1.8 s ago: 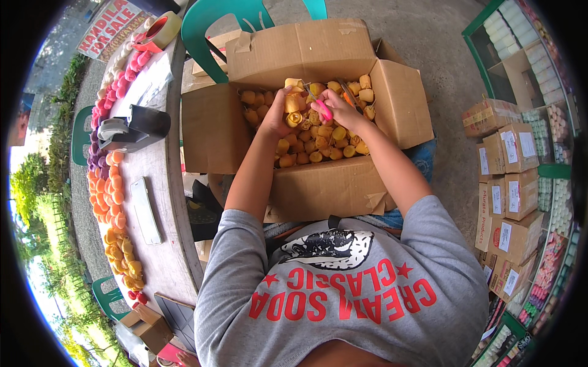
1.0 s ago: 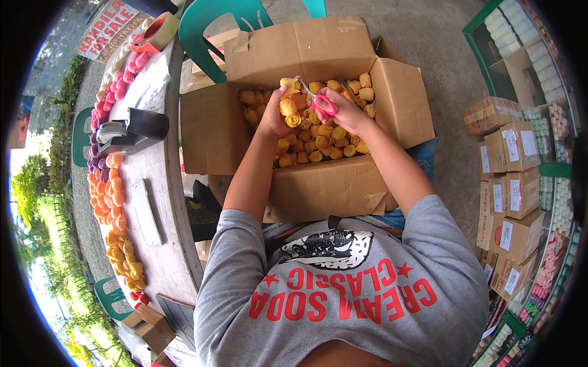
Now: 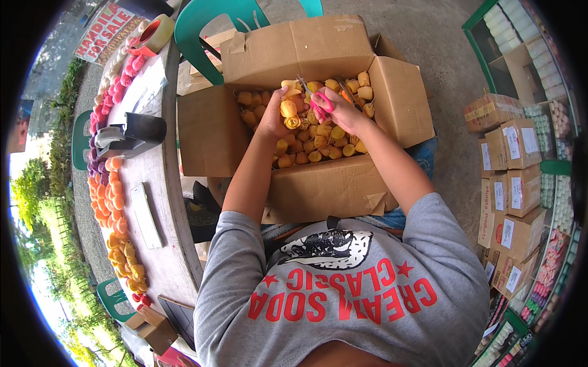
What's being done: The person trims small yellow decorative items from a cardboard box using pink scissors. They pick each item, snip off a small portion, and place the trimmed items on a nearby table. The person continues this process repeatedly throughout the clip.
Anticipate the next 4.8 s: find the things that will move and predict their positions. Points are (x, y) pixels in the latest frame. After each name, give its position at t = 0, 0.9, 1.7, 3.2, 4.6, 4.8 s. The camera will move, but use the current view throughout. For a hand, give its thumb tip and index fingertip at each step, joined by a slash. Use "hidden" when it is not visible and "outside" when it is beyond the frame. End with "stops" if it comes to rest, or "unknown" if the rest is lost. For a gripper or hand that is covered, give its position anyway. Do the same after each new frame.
pink-handled scissors: (315, 99) (313, 98) (329, 95) (328, 94) (322, 117) (316, 119)
bunch of yellow rose candles: (290, 106) (292, 108) (290, 104) (116, 250) hidden hidden
left hand: (285, 86)/(302, 94) (286, 88)/(304, 97) (286, 87)/(294, 89) (116, 245)/(107, 251) (221, 160)/(216, 153) (226, 156)/(221, 150)
right hand: (313, 94)/(315, 101) (315, 90)/(313, 99) (324, 81)/(328, 98) (319, 96)/(331, 93) (324, 120)/(328, 107) (321, 125)/(321, 112)

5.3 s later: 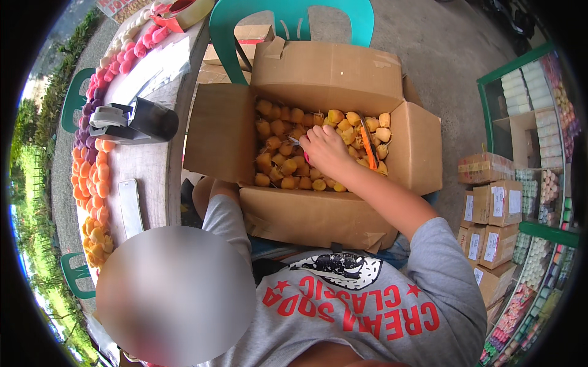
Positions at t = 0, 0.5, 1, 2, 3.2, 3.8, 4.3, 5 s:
pink-handled scissors: (304, 150) (312, 140) (325, 138) (323, 147) (311, 130) (317, 147) (315, 143) (304, 142)
bunch of yellow rose candles: hidden hidden (293, 133) (302, 147) (266, 140) (281, 149) (287, 150) (254, 138)
left hand: (237, 159)/(234, 155) (236, 153)/(234, 150) (225, 200)/(217, 194) (306, 138)/(319, 129) (259, 119)/(254, 110) (280, 129)/(295, 122) (295, 136)/(308, 131) (237, 122)/(246, 118)
right hand: (312, 148)/(311, 144) (315, 145)/(314, 138) (333, 139)/(315, 138) (330, 146)/(326, 144) (307, 133)/(312, 130) (324, 147)/(314, 153) (326, 139)/(318, 149) (311, 141)/(310, 132)

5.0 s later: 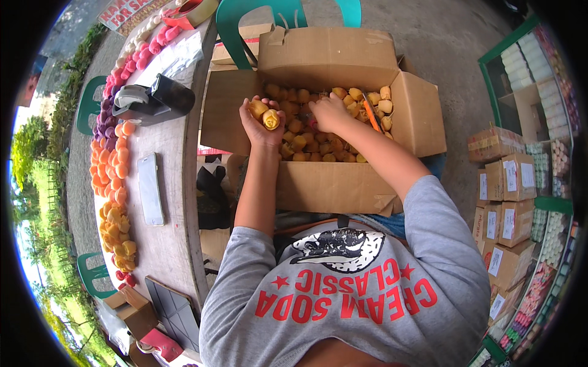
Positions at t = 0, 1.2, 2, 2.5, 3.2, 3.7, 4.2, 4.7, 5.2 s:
pink-handled scissors: (312, 120) (318, 118) (316, 110) (306, 89) (286, 91) (315, 110) (312, 111) stops
bunch of yellow rose candles: (265, 115) (285, 114) (288, 121) (291, 128) (289, 123) (287, 113) (291, 117) stops
left hand: (249, 101)/(256, 97) (277, 91)/(289, 87) (284, 96)/(300, 92) (285, 106)/(291, 108) (280, 108)/(287, 109) (266, 94)/(289, 91) (281, 97)/(296, 98) (285, 95)/(300, 100) (289, 97)/(299, 101)
right hand: (318, 118)/(317, 110) (311, 126)/(316, 114) (319, 111)/(312, 116) (304, 99)/(312, 88) (289, 93)/(292, 88) (318, 106)/(305, 113) (316, 109)/(312, 111) stops

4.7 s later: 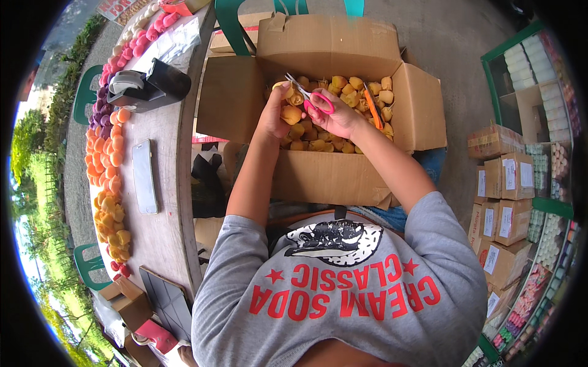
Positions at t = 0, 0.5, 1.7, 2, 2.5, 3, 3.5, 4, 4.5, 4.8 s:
pink-handled scissors: (309, 97) (309, 98) (322, 123) (322, 95) (311, 80) (312, 80) (313, 80) (313, 87) stops
bunch of yellow rose candles: (289, 103) (290, 104) (271, 109) (284, 111) (271, 97) (260, 99) (275, 102) (282, 95) stops
left hand: (284, 82)/(299, 86) (288, 83)/(299, 87) (257, 98)/(268, 96) (272, 97)/(287, 95) (252, 90)/(267, 79) (241, 96)/(253, 86) (257, 88)/(268, 72) (258, 87)/(279, 70) stops
right hand: (314, 95)/(314, 97) (312, 96)/(312, 98) (323, 134)/(324, 119) (308, 104)/(314, 91) (301, 84)/(309, 80) (281, 93)/(286, 88) (299, 82)/(310, 81) (300, 90)/(308, 90) (305, 83)/(306, 95) (309, 77)/(305, 91)

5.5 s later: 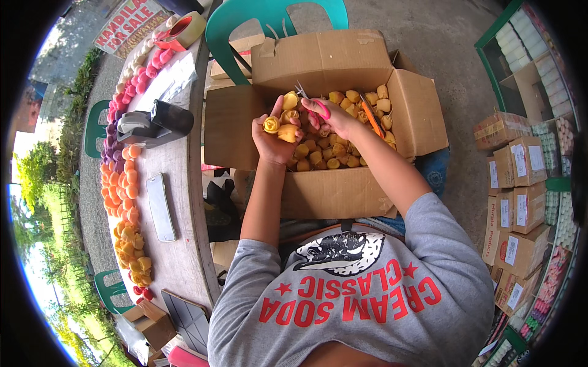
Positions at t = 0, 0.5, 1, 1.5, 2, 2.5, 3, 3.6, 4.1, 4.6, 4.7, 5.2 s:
pink-handled scissors: (312, 106) (313, 106) (313, 109) (312, 107) (318, 102) (313, 152) (330, 95) (354, 87) (353, 87) (351, 92) stops
bunch of yellow rose candles: (285, 121) (286, 122) (283, 120) (285, 121) (274, 118) (279, 121) (286, 118) (273, 123) (112, 245) (120, 262) (121, 253) hidden
left hand: (263, 115)/(281, 96) (266, 114)/(284, 98) (263, 116)/(281, 97) (264, 115)/(282, 97) (253, 118)/(265, 97) (255, 117)/(275, 99) (264, 113)/(275, 99) (246, 120)/(260, 101) (106, 261)/(100, 245) (115, 257)/(112, 252) (115, 247)/(114, 242) (115, 219)/(113, 215)
right hand: (303, 99)/(304, 114) (303, 103)/(307, 116) (304, 103)/(309, 117) (303, 101)/(305, 117) (302, 109)/(314, 105) (317, 155)/(319, 142) (309, 103)/(316, 91) (339, 79)/(344, 78) (339, 79)/(343, 79) (340, 84)/(343, 83) (342, 84)/(345, 83) (339, 88)/(343, 87)

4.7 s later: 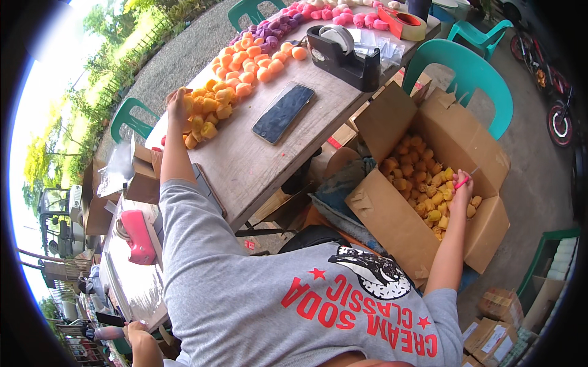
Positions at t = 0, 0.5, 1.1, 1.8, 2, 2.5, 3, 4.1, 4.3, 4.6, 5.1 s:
pink-handled scissors: (462, 182) (459, 182) (456, 179) (452, 175) (449, 176) (434, 171) (434, 173) (439, 171) (440, 172) (442, 172) (441, 167)
yellow rose candle: hidden hidden hidden hidden hidden (421, 140) (428, 152) (432, 154) (433, 155) stops
left hand: (185, 95)/(188, 91) (210, 77)/(210, 74) (220, 79)/(213, 69) (408, 166)/(406, 150) (428, 154)/(424, 143) (420, 138)/(423, 134) (431, 148)/(434, 146) (433, 151)/(442, 150) (435, 150)/(443, 152) (438, 155)/(446, 159) (438, 153)/(446, 157)
right hand: (460, 169)/(461, 171) (456, 170)/(457, 171) (451, 171)/(454, 172) (445, 168)/(453, 172) (436, 173)/(449, 175) (426, 173)/(434, 174) (426, 171)/(431, 172) (431, 169)/(428, 172) (435, 167)/(431, 171) (445, 166)/(440, 166) (443, 167)/(439, 169)

